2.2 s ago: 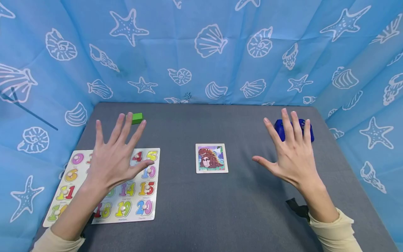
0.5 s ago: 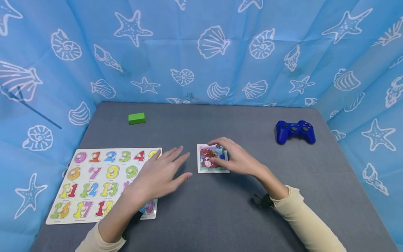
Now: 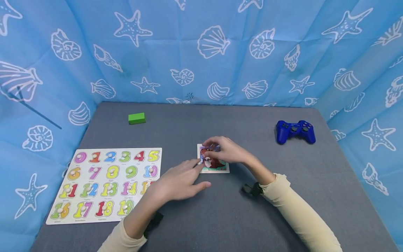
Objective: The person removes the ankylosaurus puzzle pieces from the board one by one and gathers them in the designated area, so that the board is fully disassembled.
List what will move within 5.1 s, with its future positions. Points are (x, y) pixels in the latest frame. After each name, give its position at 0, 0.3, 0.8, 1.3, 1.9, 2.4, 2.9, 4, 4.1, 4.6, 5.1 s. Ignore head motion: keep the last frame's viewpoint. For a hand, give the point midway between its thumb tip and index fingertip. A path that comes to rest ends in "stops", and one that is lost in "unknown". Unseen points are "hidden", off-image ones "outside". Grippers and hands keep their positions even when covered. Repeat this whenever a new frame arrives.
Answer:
purple corner puzzle piece with red tail club: (203, 150) (203, 150) (204, 151) (203, 151) (204, 151) (203, 149) (203, 149) (234, 144) (233, 144) (233, 144) hidden
right hand: (208, 151) (207, 151) (208, 150) (208, 152) (208, 151) (207, 151) (207, 149) (238, 144) (238, 144) (236, 142) (223, 146)

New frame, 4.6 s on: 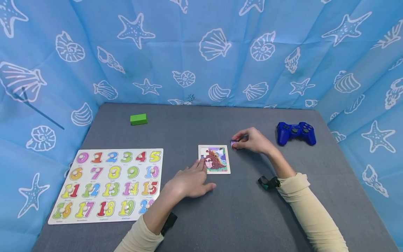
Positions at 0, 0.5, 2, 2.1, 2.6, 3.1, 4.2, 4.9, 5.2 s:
purple edge puzzle piece with back spikes: (213, 151) (213, 151) (213, 150) (213, 150) (218, 149) (233, 147) (244, 144) hidden hidden
right hand: (237, 143) (224, 147) (212, 153) (213, 153) (219, 152) (236, 148) (246, 144) (239, 145) (232, 148)

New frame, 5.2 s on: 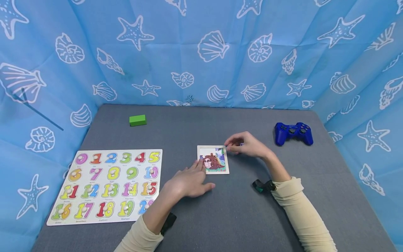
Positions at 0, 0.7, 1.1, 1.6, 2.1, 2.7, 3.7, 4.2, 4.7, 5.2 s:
purple and white sky corner puzzle piece: (220, 152) (220, 152) (219, 151) (220, 150) (231, 150) (251, 145) stops
right hand: (230, 148) (221, 155) (221, 155) (222, 151) (235, 148) (253, 143) (256, 144) (248, 145) (234, 148) (214, 154)

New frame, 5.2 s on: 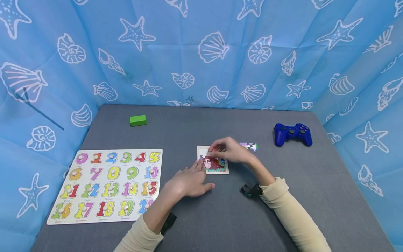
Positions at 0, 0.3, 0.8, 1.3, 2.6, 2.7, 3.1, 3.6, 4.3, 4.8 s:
puzzle piece with dinosaur face: (205, 161) (205, 161) (204, 161) (204, 161) (235, 155) (235, 155) (234, 156) (234, 155) hidden hidden
right hand: (214, 154) (208, 157) (206, 160) (207, 160) (238, 153) (237, 154) (238, 154) (237, 153) (220, 157) (215, 159)

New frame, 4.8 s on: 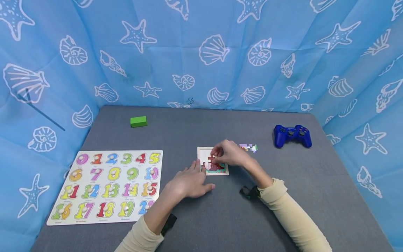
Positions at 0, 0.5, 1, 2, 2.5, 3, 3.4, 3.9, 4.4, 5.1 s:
red dinosaur body puzzle piece: (213, 161) (213, 160) (212, 159) (213, 158) (216, 157) (235, 157) (245, 157) stops
right hand: (215, 160) (216, 161) (215, 160) (215, 160) (219, 158) (238, 157) (248, 155) (249, 153) (244, 154) (227, 158)

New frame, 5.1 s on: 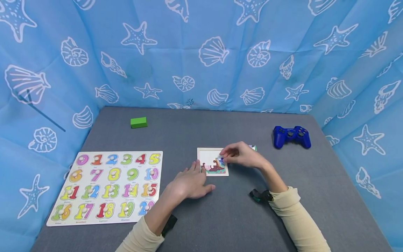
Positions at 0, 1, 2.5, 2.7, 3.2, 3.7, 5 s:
blue edge puzzle piece with spikes: (221, 162) (220, 160) (246, 156) (251, 156) (255, 157) (253, 158) hidden
right hand: (226, 159) (221, 162) (248, 157) (252, 157) (257, 158) (256, 157) (223, 164)

